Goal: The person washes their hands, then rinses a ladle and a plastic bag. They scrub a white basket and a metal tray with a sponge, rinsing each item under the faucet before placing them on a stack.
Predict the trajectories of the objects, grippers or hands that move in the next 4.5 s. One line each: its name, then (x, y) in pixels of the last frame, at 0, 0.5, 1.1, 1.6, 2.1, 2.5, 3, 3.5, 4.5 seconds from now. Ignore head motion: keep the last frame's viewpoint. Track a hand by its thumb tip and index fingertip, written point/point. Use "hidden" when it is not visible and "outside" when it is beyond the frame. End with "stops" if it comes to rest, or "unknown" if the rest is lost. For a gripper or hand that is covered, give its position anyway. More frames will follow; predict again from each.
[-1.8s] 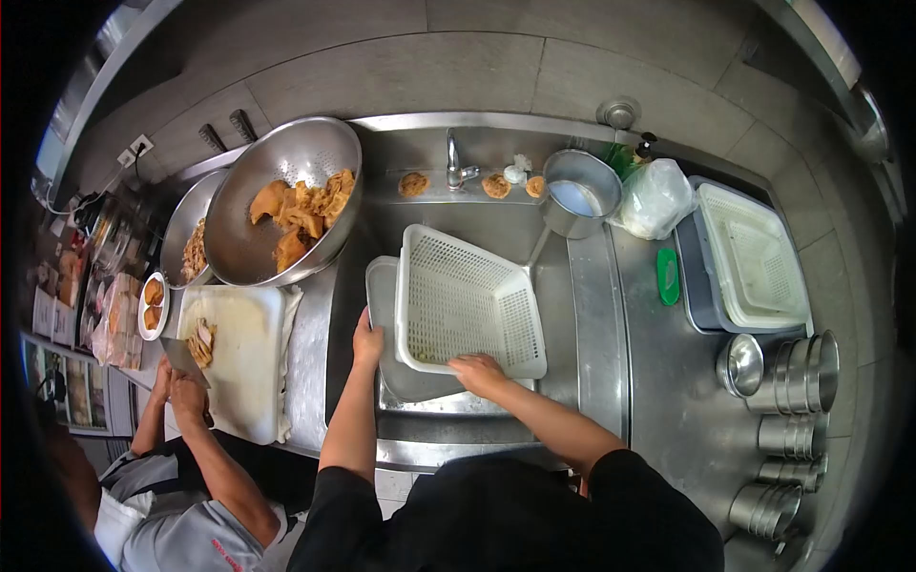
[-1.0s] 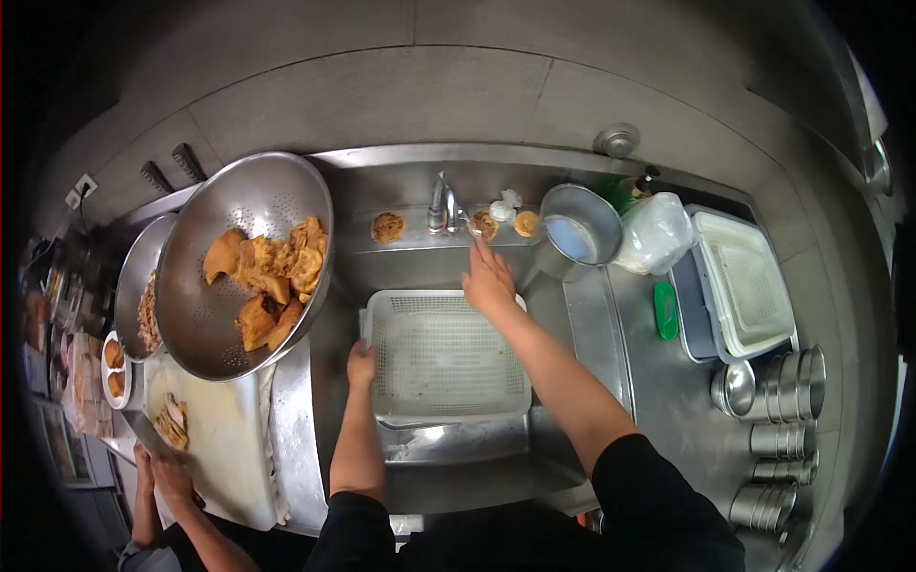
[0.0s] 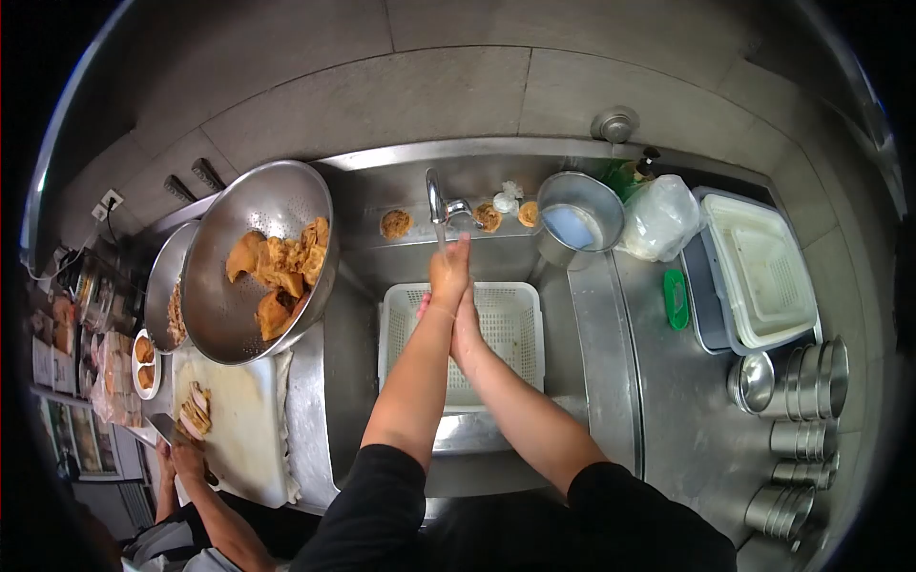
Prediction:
small round steel pot: (578, 219) (578, 219) (578, 219) (578, 219) (482, 314) (451, 340) stops
blue sponge: (568, 226) (568, 226) (568, 226) (568, 225) (472, 330) (448, 347) (448, 339) stops
clear plastic bag: (660, 217) (660, 217) (660, 217) (660, 217) (660, 217) (660, 217) (660, 217) (650, 221) (646, 246)
white plastic tub: (657, 222) (657, 222) (657, 222) (657, 222) (657, 222) (657, 222) (657, 222) (654, 225) (649, 248)
left hand: (466, 234)/(464, 257) (462, 281)/(461, 280) (438, 274)/(452, 282) (459, 265)/(456, 286) (413, 286)/(426, 294) (381, 350)/(391, 360) (407, 340)/(413, 347) (408, 357)/(411, 364) (472, 322)/(469, 324)
right hand: (471, 273)/(428, 281) (433, 308)/(432, 319) (438, 277)/(440, 283) (613, 238)/(625, 233) (516, 312)/(522, 312) (473, 337)/(477, 338) (564, 295)/(568, 278) (653, 200)/(691, 172) (655, 236)/(679, 196)

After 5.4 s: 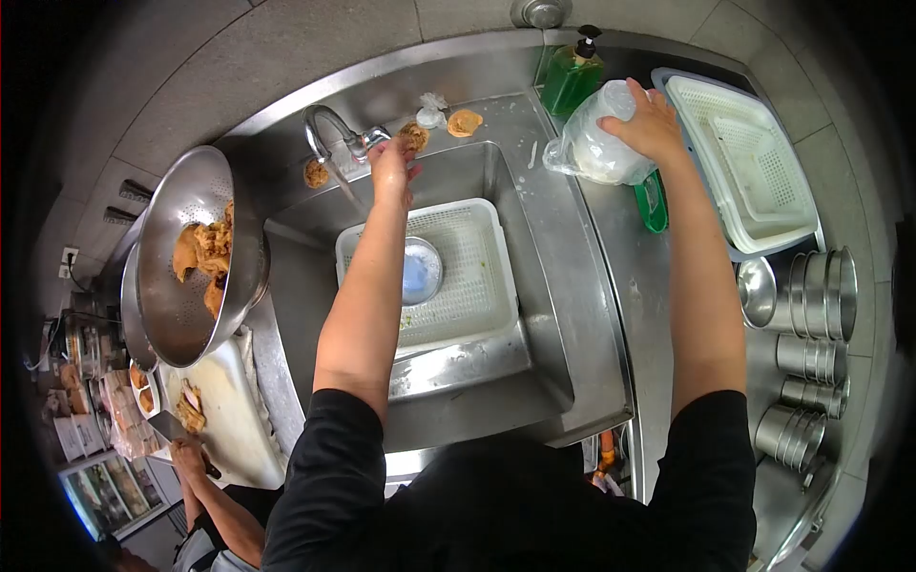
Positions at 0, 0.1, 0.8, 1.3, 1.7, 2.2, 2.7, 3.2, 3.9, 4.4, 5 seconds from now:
clear plastic bag: (601, 139) (601, 138) (603, 138) (528, 237) (461, 281) (443, 295) (435, 282) (489, 314) (495, 341) (491, 341) (509, 350)
white plastic tub: (604, 139) (603, 138) (605, 140) (533, 241) (452, 292) (433, 302) (378, 300) (378, 290) (379, 286) (384, 275) (409, 260)
left hand: (402, 135)/(397, 136) (402, 136)/(397, 136) (410, 134)/(411, 135) (477, 270)/(488, 260) (396, 286)/(447, 268) (371, 307)/(409, 293) (335, 299)/(355, 289) (339, 287)/(351, 283) (343, 281)/(353, 277) (340, 282)/(362, 271) (361, 269)/(387, 256)
right hand: (606, 121)/(633, 76) (605, 120)/(633, 77) (607, 124)/(628, 76) (555, 248)/(573, 161) (447, 335)/(463, 246) (466, 225)/(463, 249) (453, 225)/(467, 246) (494, 260)/(512, 272) (490, 282)/(509, 291) (489, 278)/(513, 292) (520, 289)/(542, 308)

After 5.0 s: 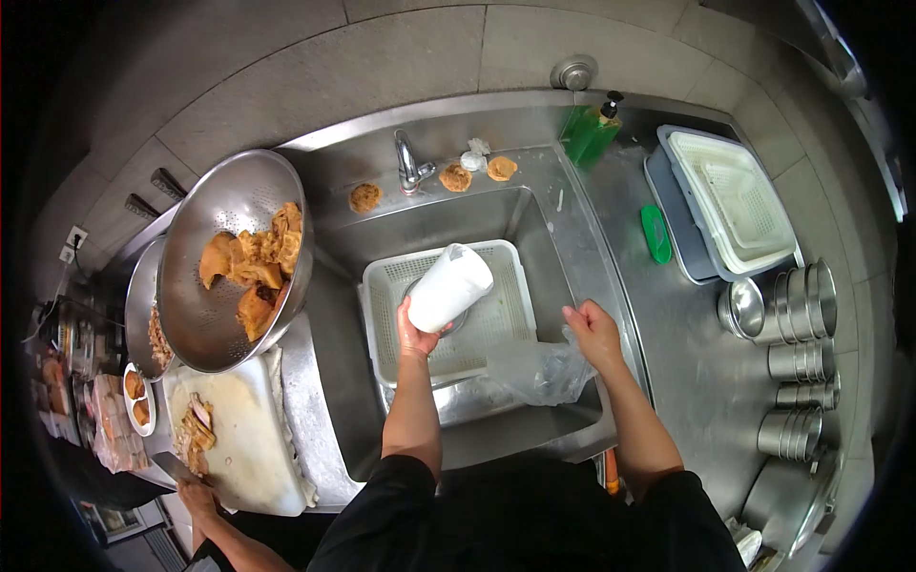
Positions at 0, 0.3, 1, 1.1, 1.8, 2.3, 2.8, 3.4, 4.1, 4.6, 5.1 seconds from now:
clear plastic bag: (541, 370) (547, 376) (594, 348) (602, 319) (603, 284) (611, 302) (634, 274) (635, 191) (639, 186) (640, 159) (632, 157)
white plastic tub: (448, 289) (446, 293) (600, 205) (624, 201) (632, 189) (645, 185) (645, 185) (645, 185) (645, 185) (637, 164) (628, 162)
left hand: (404, 294)/(427, 284) (404, 299)/(426, 290) (544, 200)/(576, 197) (569, 195)/(595, 196) (592, 194)/(589, 188) (562, 242)/(571, 250) (657, 208)/(661, 206) (605, 149)/(608, 149) (579, 196)/(573, 183) (585, 273)/(582, 248) (446, 192)/(428, 161)
right hand: (565, 307)/(582, 323) (575, 313)/(591, 330) (618, 252)/(627, 238) (628, 230)/(634, 213) (627, 217)/(647, 201) (673, 269)/(681, 257) (682, 239)/(677, 213) (656, 154)/(649, 150) (657, 223)/(682, 211) (646, 163)/(660, 151) (568, 277)/(576, 254)

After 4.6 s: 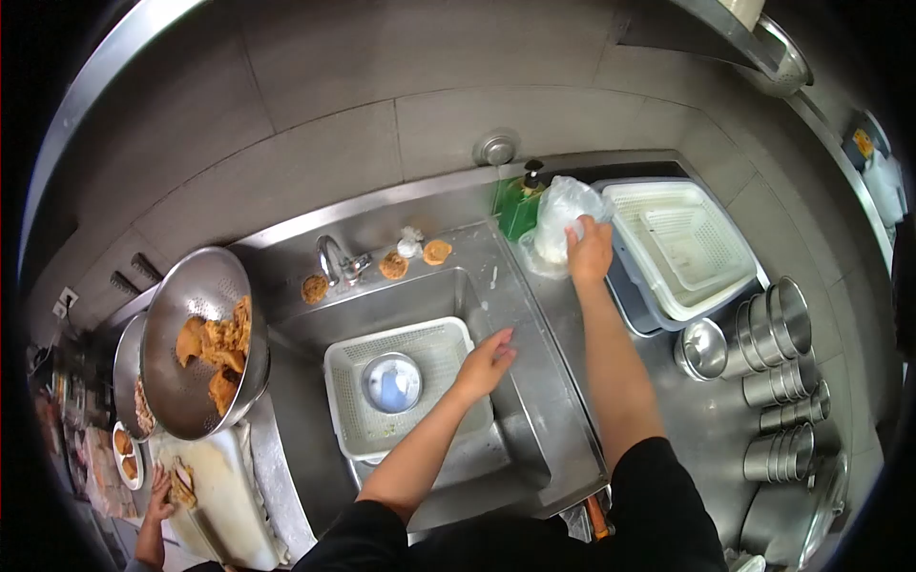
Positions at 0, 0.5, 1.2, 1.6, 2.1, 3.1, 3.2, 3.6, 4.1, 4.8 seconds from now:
left hand: (512, 349)/(510, 325) (372, 286)/(355, 259) (397, 359)/(395, 364) (396, 371)/(395, 373) (395, 367)/(391, 372) (393, 369)/(392, 370) (392, 367)/(390, 370) (392, 364)/(389, 369) (393, 371)/(393, 374) (385, 367)/(388, 367)
right hand: (569, 229)/(582, 214) (499, 353)/(505, 331) (507, 362)/(509, 348) stops

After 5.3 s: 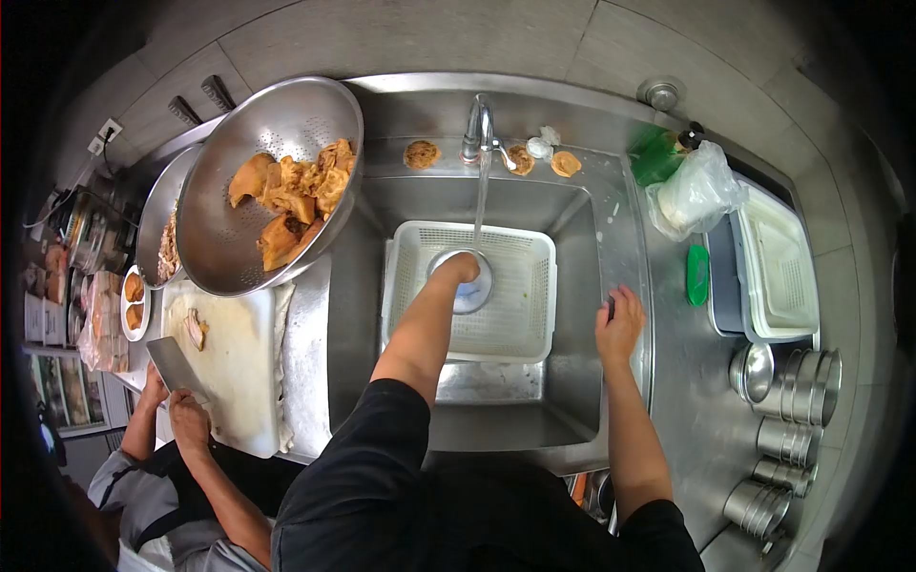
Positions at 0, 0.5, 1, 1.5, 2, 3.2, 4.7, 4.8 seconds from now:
small round steel pot: (464, 283) (464, 282) (464, 283) (464, 282) (467, 281) (469, 286) (612, 177) (613, 178)
blue sponge: (465, 290) (465, 290) (465, 290) (465, 290) (465, 290) (464, 279) (610, 170) (609, 170)
left hand: (471, 265)/(470, 264) (472, 264)/(473, 265) (474, 264)/(470, 267) (463, 254)/(458, 256) (500, 228)/(501, 232) (432, 268)/(435, 271) (448, 231)/(436, 222) (411, 269)/(390, 260)

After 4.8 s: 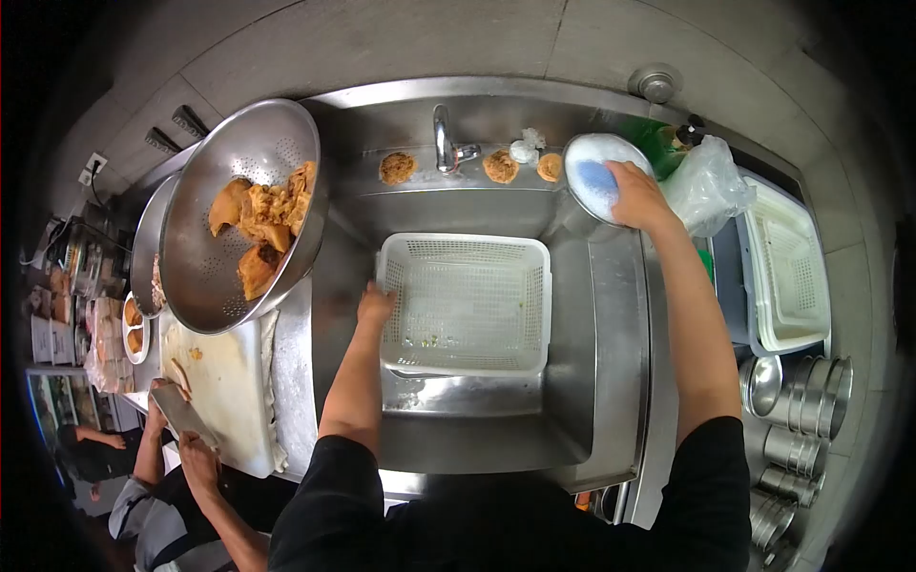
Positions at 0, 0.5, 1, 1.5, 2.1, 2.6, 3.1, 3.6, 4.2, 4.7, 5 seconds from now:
white perforated plastic basket: (465, 305) (462, 312) (452, 337) (445, 348) (433, 344) (441, 337) (418, 337) (453, 359) (460, 348) (460, 344) (459, 352)
blue sponge: (595, 177) (577, 208) (436, 304) (468, 320) (481, 297) (452, 376) (522, 364) (443, 260) (419, 366) (401, 320) (387, 285)
left hand: (398, 285)/(377, 276) (389, 311)/(383, 308) (375, 343)/(371, 337) (372, 355)/(369, 349) (355, 352)/(354, 344) (366, 346)/(362, 338) (336, 341)/(333, 337) (373, 358)/(372, 356) (391, 350)/(389, 346) (384, 362)/(381, 353) (379, 367)/(376, 359)
right hand: (614, 200)/(610, 158) (580, 226)/(590, 199) (447, 316)/(441, 294) (451, 334)/(452, 312) (487, 303)/(485, 300) (447, 379)/(444, 370) (519, 368)/(526, 354) (449, 265)/(444, 247) (415, 365)/(418, 350) (390, 350)/(387, 341) (384, 289)/(386, 274)

